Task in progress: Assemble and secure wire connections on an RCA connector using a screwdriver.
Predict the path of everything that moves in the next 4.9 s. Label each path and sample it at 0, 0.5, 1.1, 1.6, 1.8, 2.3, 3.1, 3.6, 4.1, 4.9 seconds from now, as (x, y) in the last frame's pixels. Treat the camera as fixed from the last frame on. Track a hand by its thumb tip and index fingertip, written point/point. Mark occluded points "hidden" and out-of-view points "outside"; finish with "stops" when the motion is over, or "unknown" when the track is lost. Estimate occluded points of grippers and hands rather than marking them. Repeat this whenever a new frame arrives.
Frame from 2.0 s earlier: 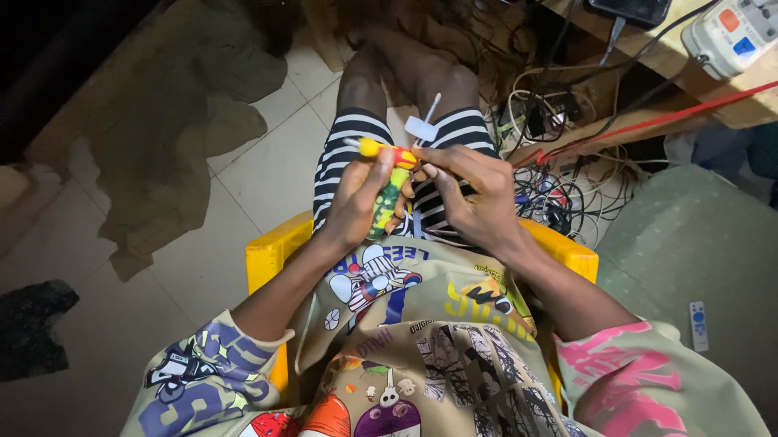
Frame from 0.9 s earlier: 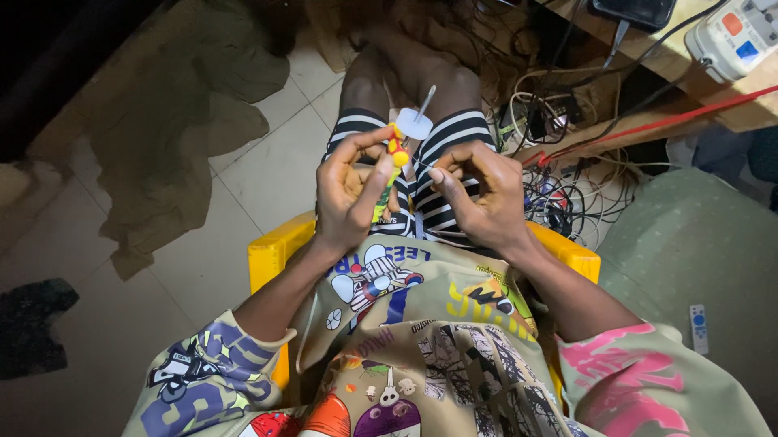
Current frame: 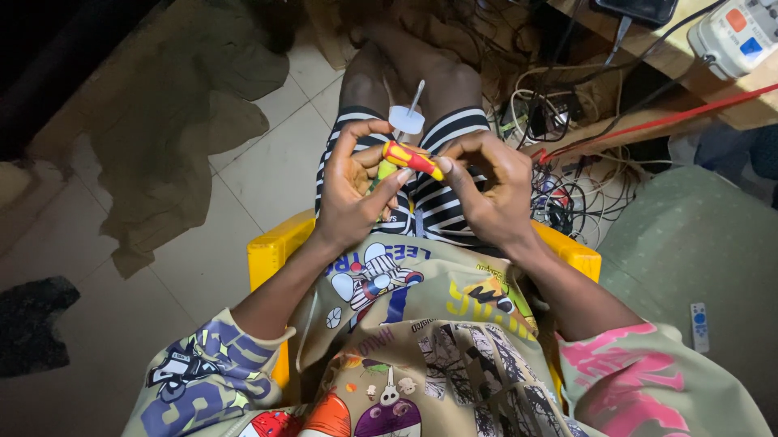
red and yellow screwdriver: (413, 160) (413, 171) (371, 162) (375, 136) (384, 135) (395, 141) (417, 162) (420, 164) (411, 173) (378, 151)
white plastic spool: (406, 120) (403, 129) (408, 125) (415, 128) (417, 130) (418, 132) (416, 128) (414, 123) (419, 127) (423, 134)
left hand: (404, 174)/(387, 131) (406, 181)/(373, 143) (388, 169)/(392, 149) (378, 151)/(328, 93) (379, 154)/(357, 106) (396, 173)/(388, 124) (407, 175)/(395, 132) (406, 177)/(387, 132) (400, 170)/(386, 142) (377, 157)/(370, 129)
right hand: (443, 163)/(448, 160) (449, 167)/(452, 166) (449, 171)/(455, 173) (451, 170)/(457, 172) (453, 168)/(459, 170) (455, 167)/(461, 167) (447, 163)/(454, 165) (453, 159)/(452, 159) (446, 177)/(443, 171) (459, 162)/(458, 161)

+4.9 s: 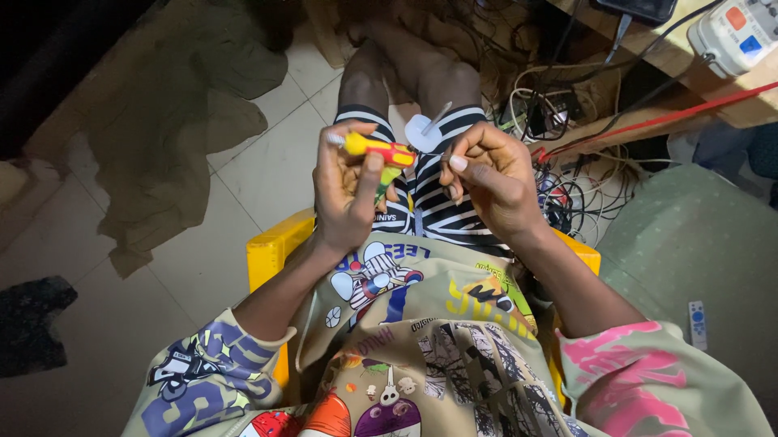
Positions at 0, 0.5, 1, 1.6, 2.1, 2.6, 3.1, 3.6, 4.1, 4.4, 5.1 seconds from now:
red and yellow screwdriver: (378, 151) (384, 137) (399, 138) (413, 154) (416, 157) (419, 165) (415, 165) (403, 172) (376, 142) (381, 139) (399, 145)
green-handled screwdriver: (388, 177) (390, 174) (389, 171) (389, 172) (382, 195) (385, 183) (383, 175) (380, 178) (393, 176) (393, 177) (383, 171)
white plastic spool: (423, 134) (424, 128) (423, 128) (417, 128) (413, 126) (414, 120) (410, 123) (412, 125) (417, 130) (419, 128) (417, 123)
left hand: (377, 156)/(370, 128) (376, 149)/(342, 91) (397, 171)/(379, 107) (405, 171)/(404, 151) (393, 162)/(402, 160) (389, 167)/(394, 148) (410, 177)/(378, 137) (403, 172)/(393, 139) (392, 162)/(401, 156) (388, 154)/(343, 92) (398, 167)/(396, 123)

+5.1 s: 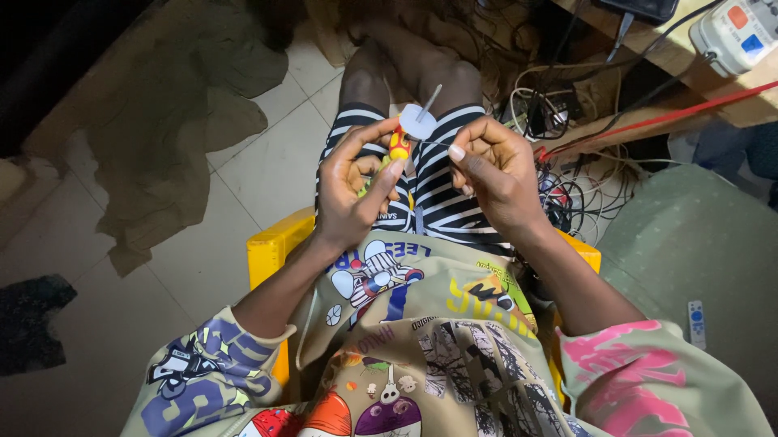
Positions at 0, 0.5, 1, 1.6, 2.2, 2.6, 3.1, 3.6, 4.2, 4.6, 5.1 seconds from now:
red and yellow screwdriver: (399, 143) (402, 145) (411, 142) (418, 149) (425, 151) (427, 148) (377, 144) (405, 132) (431, 154) (432, 159) (422, 147)
green-handled screwdriver: (383, 170) (384, 172) (387, 173) (389, 175) (387, 170) (386, 167) (382, 170) (376, 167) (406, 183) (404, 180) (401, 177)
white plastic spool: (417, 121) (414, 119) (411, 125) (411, 124) (415, 117) (417, 113) (406, 119) (404, 117) (449, 158) (451, 162) (439, 145)
thin green wire: (435, 143) (434, 144) (437, 148) hidden hidden hidden (426, 156) (429, 144) hidden hidden hidden
left hand: (398, 166)/(396, 122) (395, 160)/(388, 130) (392, 154)/(395, 136) (389, 149)/(405, 146) (394, 148)/(391, 124) (416, 169)/(397, 124) (417, 172)/(407, 150) (401, 152)/(408, 142) (432, 188)/(420, 164) (434, 192)/(429, 168) (413, 183)/(415, 153)
right hand: (455, 151)/(458, 152) (454, 153)/(457, 154) (452, 156)/(455, 155) (450, 154)/(454, 157) (453, 155)/(453, 149) (456, 153)/(454, 147) (445, 163)/(450, 162) (448, 157)/(455, 156) (496, 130)/(452, 134) (436, 169)/(438, 147) (453, 185)/(423, 173)

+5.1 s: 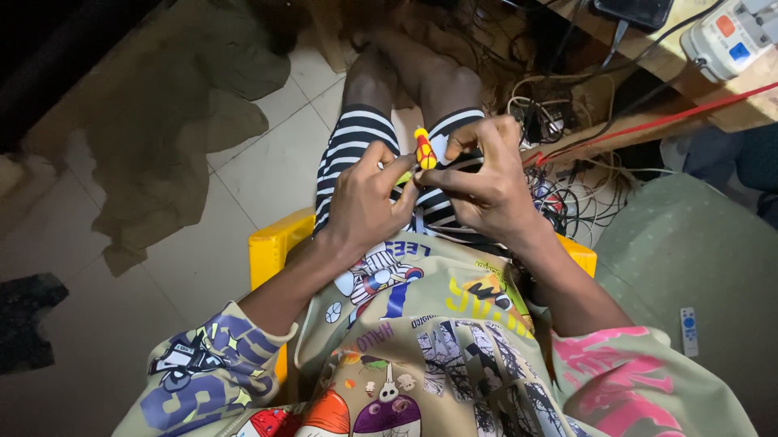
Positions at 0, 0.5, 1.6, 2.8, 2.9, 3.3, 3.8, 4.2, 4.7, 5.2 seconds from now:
red and yellow screwdriver: (424, 149) (422, 148) (424, 154) (438, 166) (436, 170) (433, 171) (403, 129) (419, 148) (437, 159) (429, 175)
white plastic spool: (441, 148) (436, 139) (433, 133) (436, 133) (434, 137) (437, 138) (433, 136) (434, 136) (431, 130) (432, 140)
left hand: (414, 185)/(417, 156) (419, 169)/(415, 123) (420, 167)/(421, 153) (428, 178)/(406, 150) (437, 190)/(405, 149) (448, 197)/(410, 143) (403, 143)/(395, 143) (404, 147)/(415, 136) (417, 173)/(417, 147) (418, 172)/(404, 140)
right hand: (454, 188)/(426, 174) (453, 169)/(444, 161) (446, 160)/(447, 148) (453, 157)/(457, 154) (452, 160)/(456, 157) (450, 158)/(455, 160) (449, 158)/(451, 157) (452, 155)/(454, 152) stops

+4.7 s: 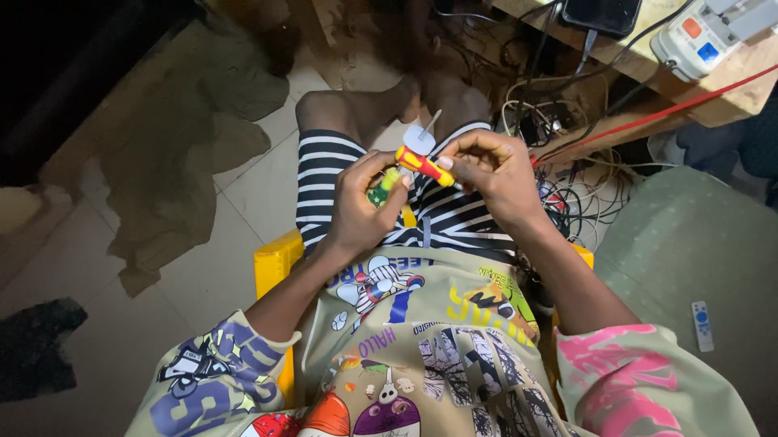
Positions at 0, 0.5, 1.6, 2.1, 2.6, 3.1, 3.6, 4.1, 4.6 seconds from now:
red and yellow screwdriver: (425, 168) (419, 184) (393, 140) (409, 156) (425, 168) (426, 169) (387, 142) (409, 158) (420, 161)
left hand: (407, 182)/(406, 157) (408, 181)/(392, 152) (409, 172)/(390, 153) (404, 167)/(399, 165) (398, 162)/(396, 155) (402, 168)/(401, 143) (400, 168)/(403, 176) (395, 164)/(403, 145) (400, 171)/(413, 157)

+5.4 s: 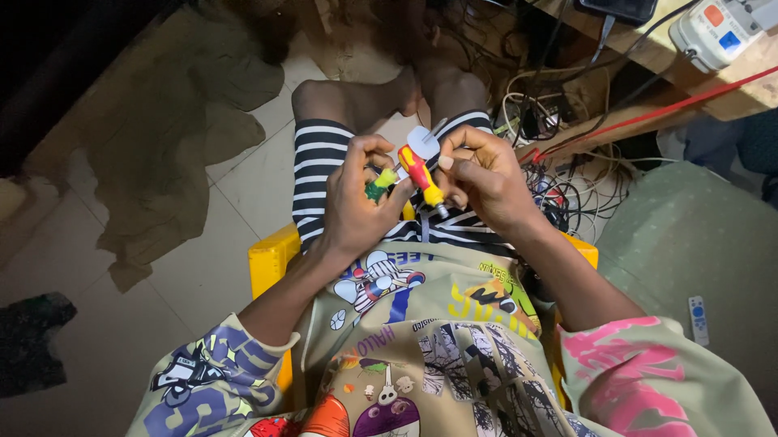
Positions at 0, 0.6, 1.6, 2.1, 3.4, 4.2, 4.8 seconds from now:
red and yellow screwdriver: (421, 176) (404, 149) (422, 159) (431, 170) (386, 147) (391, 143) (398, 138)
green-handled screwdriver: (382, 182) (391, 198) (390, 198) (389, 196) (398, 186) stops
left hand: (411, 182)/(386, 146) (395, 160)/(417, 180) (397, 160)/(416, 165) (396, 157)/(403, 161) (399, 163)/(407, 165) (401, 163)/(410, 178) (396, 160)/(384, 136)

